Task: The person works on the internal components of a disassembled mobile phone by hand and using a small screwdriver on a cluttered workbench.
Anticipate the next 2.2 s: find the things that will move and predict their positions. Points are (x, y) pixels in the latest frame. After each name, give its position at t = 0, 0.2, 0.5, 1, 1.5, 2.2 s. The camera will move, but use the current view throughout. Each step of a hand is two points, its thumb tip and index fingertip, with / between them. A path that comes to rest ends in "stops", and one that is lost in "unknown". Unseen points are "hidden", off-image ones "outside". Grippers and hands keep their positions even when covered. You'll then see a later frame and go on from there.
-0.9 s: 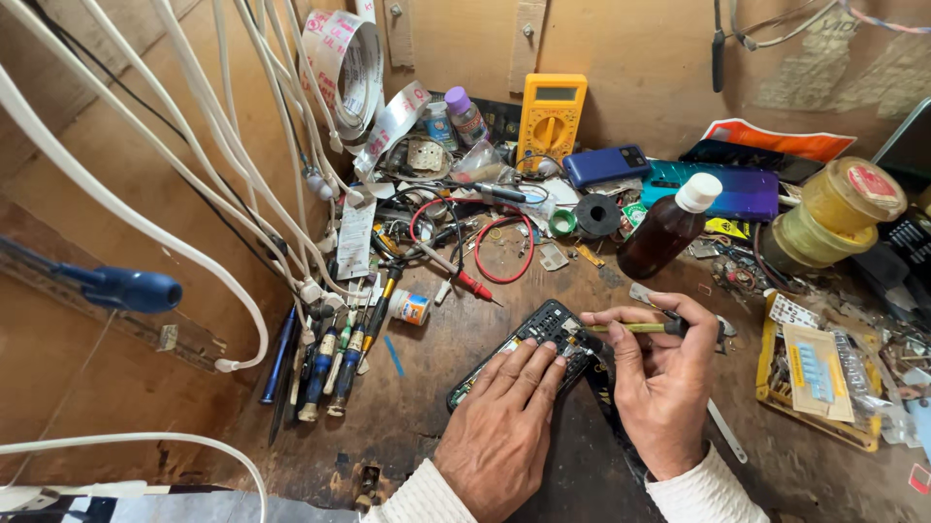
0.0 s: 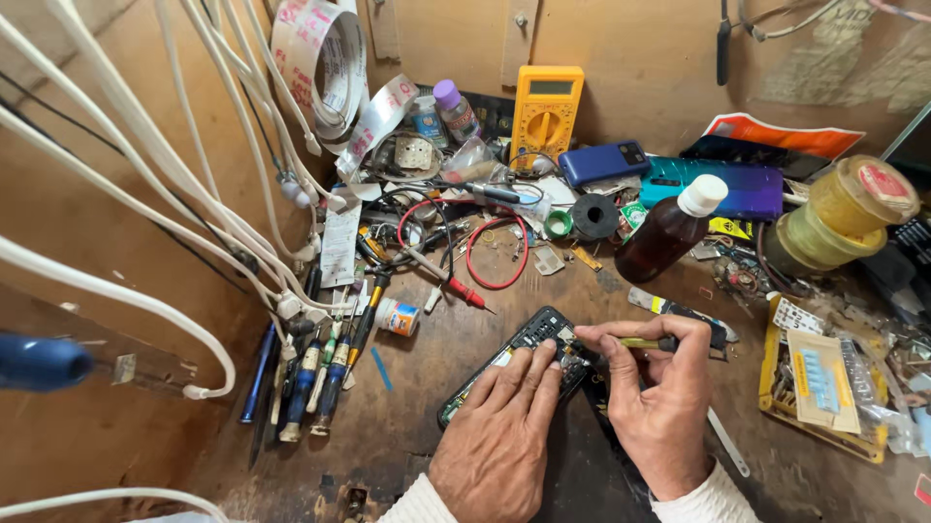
small yellow screwdriver with black cap: (630, 343) (632, 345) (640, 347) (651, 351) (633, 340) (631, 336)
left hand: (537, 443)/(547, 362) (539, 445)/(547, 366) (544, 445)/(556, 366) (546, 440)/(559, 360) (549, 433)/(560, 356) (552, 429)/(562, 354)
right hand: (608, 337)/(642, 332) (610, 338)/(644, 335) (615, 342)/(651, 336) (627, 342)/(663, 334) (613, 337)/(646, 336) (611, 333)/(647, 331)

